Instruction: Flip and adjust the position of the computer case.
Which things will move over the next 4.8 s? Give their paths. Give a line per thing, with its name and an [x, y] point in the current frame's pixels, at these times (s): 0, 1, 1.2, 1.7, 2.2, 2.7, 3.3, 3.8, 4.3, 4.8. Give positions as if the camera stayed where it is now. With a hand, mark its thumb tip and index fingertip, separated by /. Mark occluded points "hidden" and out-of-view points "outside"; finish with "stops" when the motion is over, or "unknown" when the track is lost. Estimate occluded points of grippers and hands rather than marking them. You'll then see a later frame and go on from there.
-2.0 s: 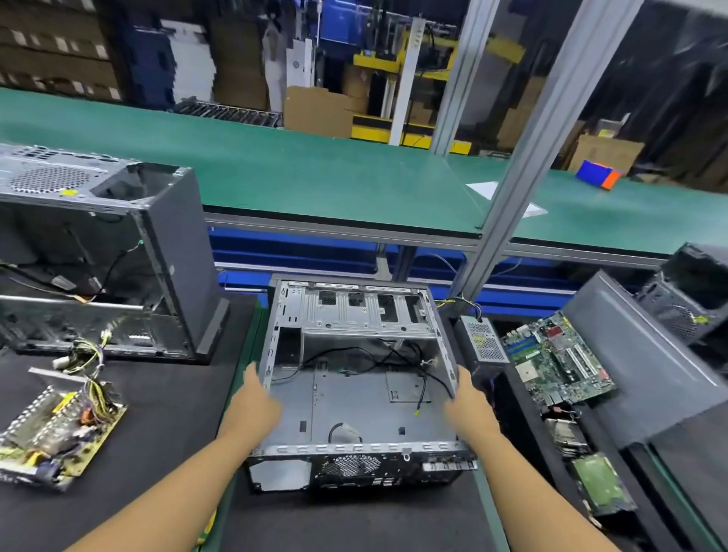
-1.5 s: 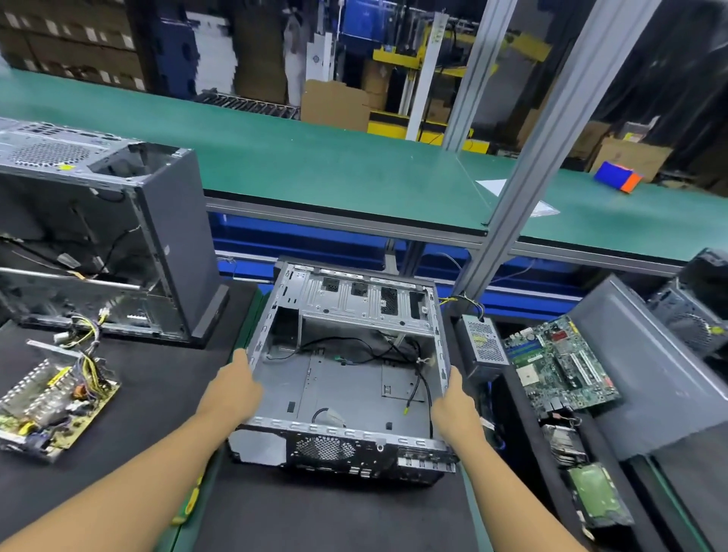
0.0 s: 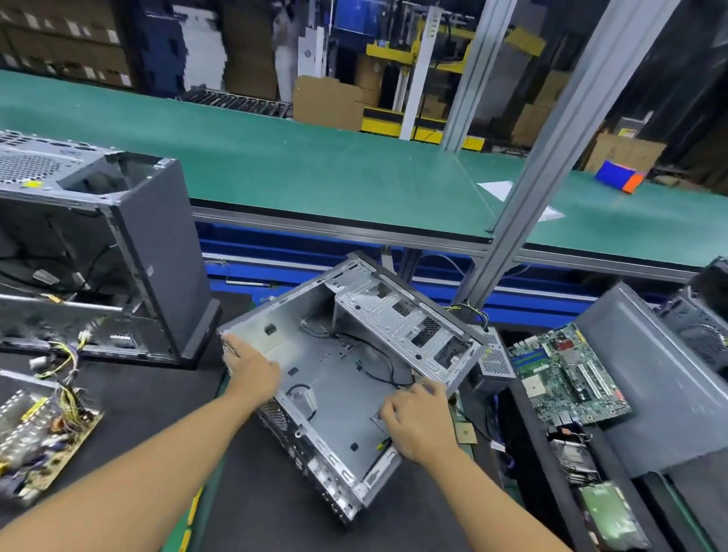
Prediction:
open metal computer case: [353, 376] [341, 372] [343, 369] [345, 355] [343, 355] [334, 351] [347, 354] [358, 356] [364, 350] [353, 345]
left hand: [272, 360]/[230, 332] [269, 386]/[240, 361] [264, 387]/[245, 353] [255, 337]/[263, 326] [277, 309]/[274, 305] [312, 377]/[301, 387] [289, 331]/[283, 344] [293, 353]/[256, 344] [281, 322]/[275, 327] [283, 305]/[281, 303]
right hand: [390, 397]/[390, 417] [422, 350]/[440, 326] [424, 353]/[443, 328] [422, 373]/[454, 353] [407, 390]/[448, 375] [388, 379]/[390, 349] [347, 382]/[379, 361] [405, 334]/[421, 316] [428, 342]/[459, 324] [431, 326]/[449, 334]

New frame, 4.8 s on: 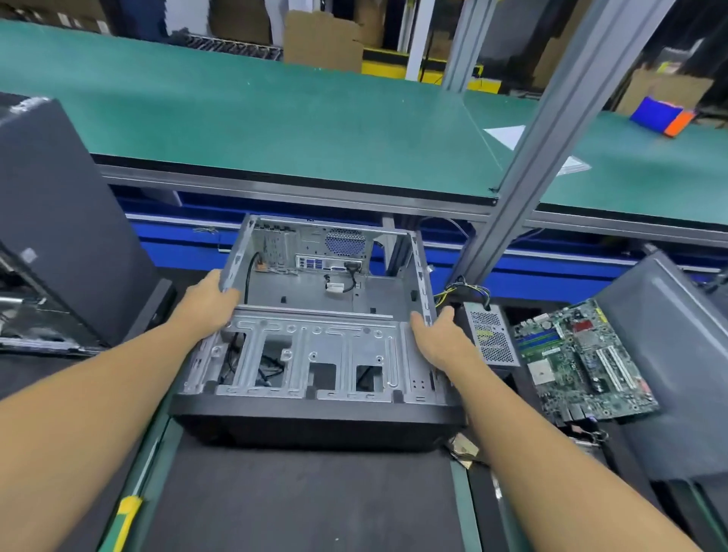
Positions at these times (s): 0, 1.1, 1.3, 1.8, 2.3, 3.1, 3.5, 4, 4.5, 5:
open metal computer case: [322, 336] [306, 307] [312, 303] [314, 302] [313, 329] [325, 326] [324, 303] [328, 254] [327, 236] [331, 242]
left hand: [234, 288]/[233, 285] [192, 293]/[195, 286] [189, 303]/[192, 280] [186, 323]/[191, 319] [173, 400]/[176, 399] [240, 420]/[239, 407] [255, 387]/[246, 379] [279, 341]/[261, 331] [285, 323]/[273, 315] [287, 345]/[295, 298]
right hand: [416, 312]/[440, 319] [413, 312]/[409, 302] [428, 327]/[420, 304] [428, 352]/[445, 314] [423, 415]/[436, 398] [384, 427]/[364, 406] [373, 394]/[355, 371] [365, 346]/[371, 340] [366, 327]/[370, 321] [364, 334]/[362, 300]

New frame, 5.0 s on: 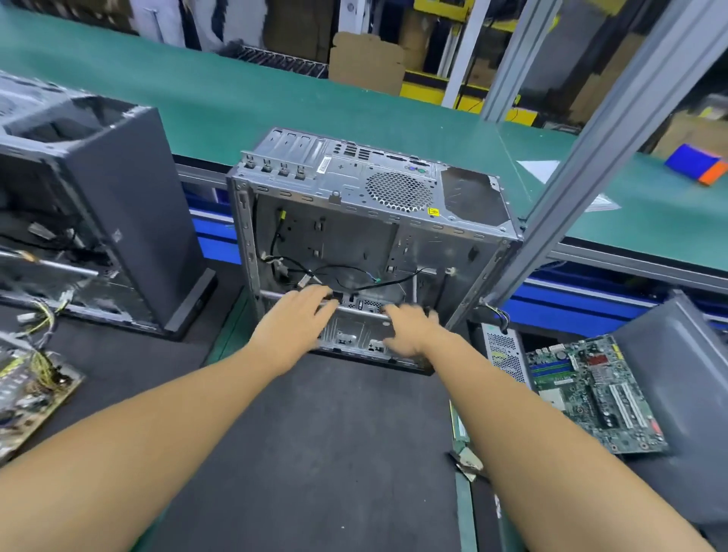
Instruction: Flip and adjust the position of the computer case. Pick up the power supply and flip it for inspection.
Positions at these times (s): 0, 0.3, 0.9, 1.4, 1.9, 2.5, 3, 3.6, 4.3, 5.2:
gray boxed power supply with yellow wires: [502, 355] [502, 355] [502, 355] [499, 363] [488, 364] [485, 359] [492, 371] [515, 375] [372, 394] [312, 454]
left hand: [316, 342]/[328, 300] [311, 315]/[337, 341] [381, 394]/[381, 368] [470, 397]/[465, 385] [478, 390]/[473, 366] [467, 392]/[467, 358] [464, 389]/[456, 356] [477, 399]/[458, 372] [324, 404]/[339, 424] [258, 463]/[249, 455]
right hand: [386, 340]/[387, 310] [327, 322]/[340, 291] [471, 386]/[438, 375] [495, 398]/[522, 394] [482, 379]/[533, 372] [477, 362]/[527, 345] [488, 377]/[533, 352] [510, 392]/[577, 367] [375, 431]/[427, 398] [312, 485]/[305, 471]

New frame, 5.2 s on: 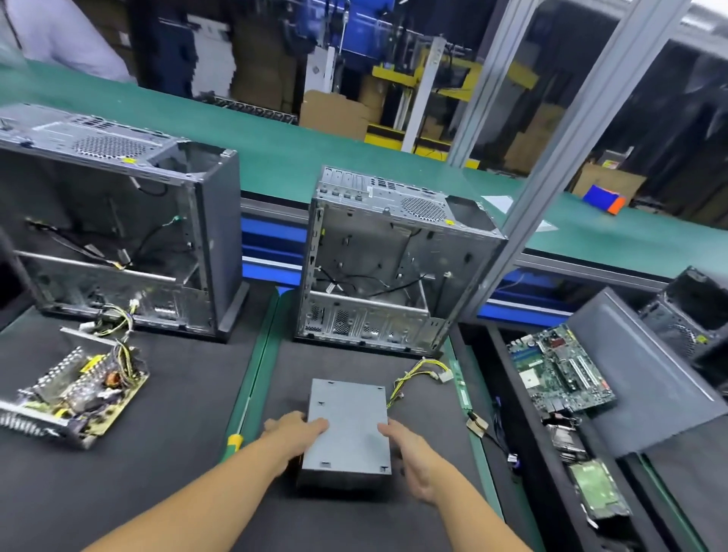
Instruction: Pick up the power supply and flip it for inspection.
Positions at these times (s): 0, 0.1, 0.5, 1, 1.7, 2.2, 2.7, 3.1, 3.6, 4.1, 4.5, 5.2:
gray boxed power supply with yellow wires: [347, 432] [346, 433] [347, 429] [354, 427] [431, 427] [383, 422] [395, 425] [420, 443] [395, 438] [390, 436] [375, 440] [374, 433]
left hand: [324, 422]/[308, 425] [325, 423]/[315, 431] [324, 430]/[327, 422] [344, 420]/[324, 407] [444, 442]/[400, 408] [394, 417]/[381, 393] [380, 408]/[350, 414] [407, 427]/[389, 436] [358, 420]/[359, 407] [382, 419]/[368, 380] [366, 432]/[327, 389] [353, 486]/[356, 393]
right hand: [374, 429]/[365, 423] [364, 434]/[365, 424] [328, 431]/[349, 395] [342, 427]/[360, 393] [430, 393]/[430, 399] [384, 388]/[386, 393] [412, 397]/[407, 398] [457, 432]/[451, 410] [425, 428]/[415, 389] [412, 436]/[412, 413] [398, 445]/[384, 373] [376, 461]/[396, 383]

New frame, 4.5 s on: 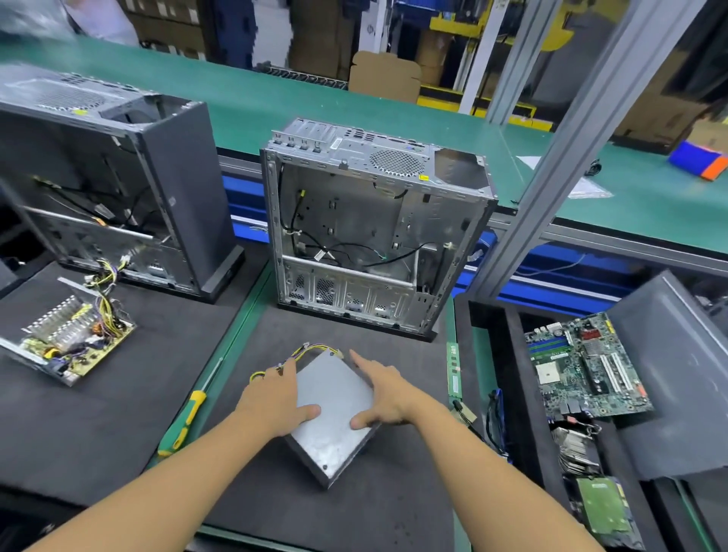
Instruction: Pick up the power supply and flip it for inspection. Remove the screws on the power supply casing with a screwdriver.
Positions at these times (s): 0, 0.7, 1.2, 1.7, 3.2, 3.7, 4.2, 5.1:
green and yellow screwdriver: [197, 398] [197, 398] [198, 398] [220, 383] [398, 338] [377, 326] [371, 327] [372, 347]
left hand: [319, 407]/[289, 358] [293, 459]/[315, 365] [209, 398]/[188, 387] [222, 383]/[224, 383] [371, 374]/[372, 365] [367, 370]/[367, 368] [377, 369]/[369, 370] [369, 372]/[366, 374]
right hand: [349, 425]/[352, 348] [316, 438]/[362, 360] [292, 422]/[339, 344] [249, 412]/[287, 354] [400, 314]/[412, 320] [360, 313]/[390, 304] [357, 288]/[388, 301] [373, 322]/[376, 307]

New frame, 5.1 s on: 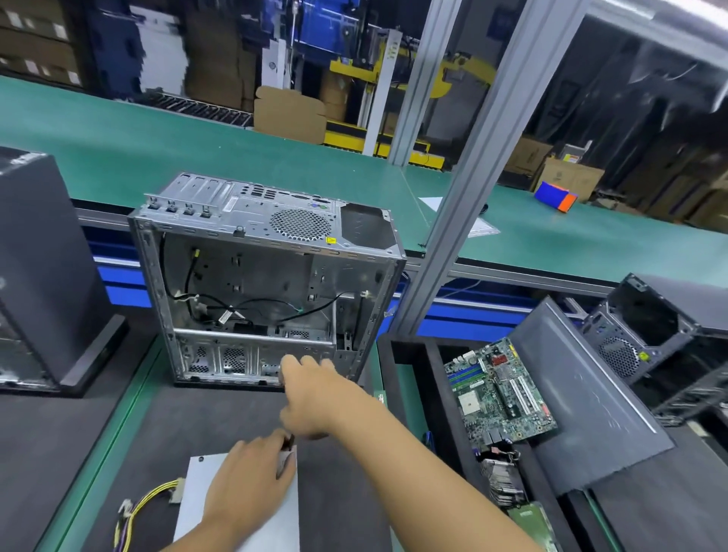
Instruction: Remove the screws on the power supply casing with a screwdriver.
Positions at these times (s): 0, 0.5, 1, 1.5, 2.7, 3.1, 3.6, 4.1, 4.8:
left hand: [291, 455]/[287, 458] [307, 466]/[294, 446] [304, 469]/[291, 459] [298, 460]/[291, 446] [294, 456]/[290, 444] [291, 449]/[290, 445] [291, 450]/[291, 441] [289, 451]/[291, 438] [302, 459]/[288, 453]
right hand: [289, 407]/[291, 386] [282, 406]/[297, 387] [283, 400]/[303, 383] [272, 391]/[295, 385] [288, 405]/[294, 387] [277, 406]/[285, 385] [285, 403]/[293, 387] [273, 381]/[295, 383] [280, 395]/[299, 385]

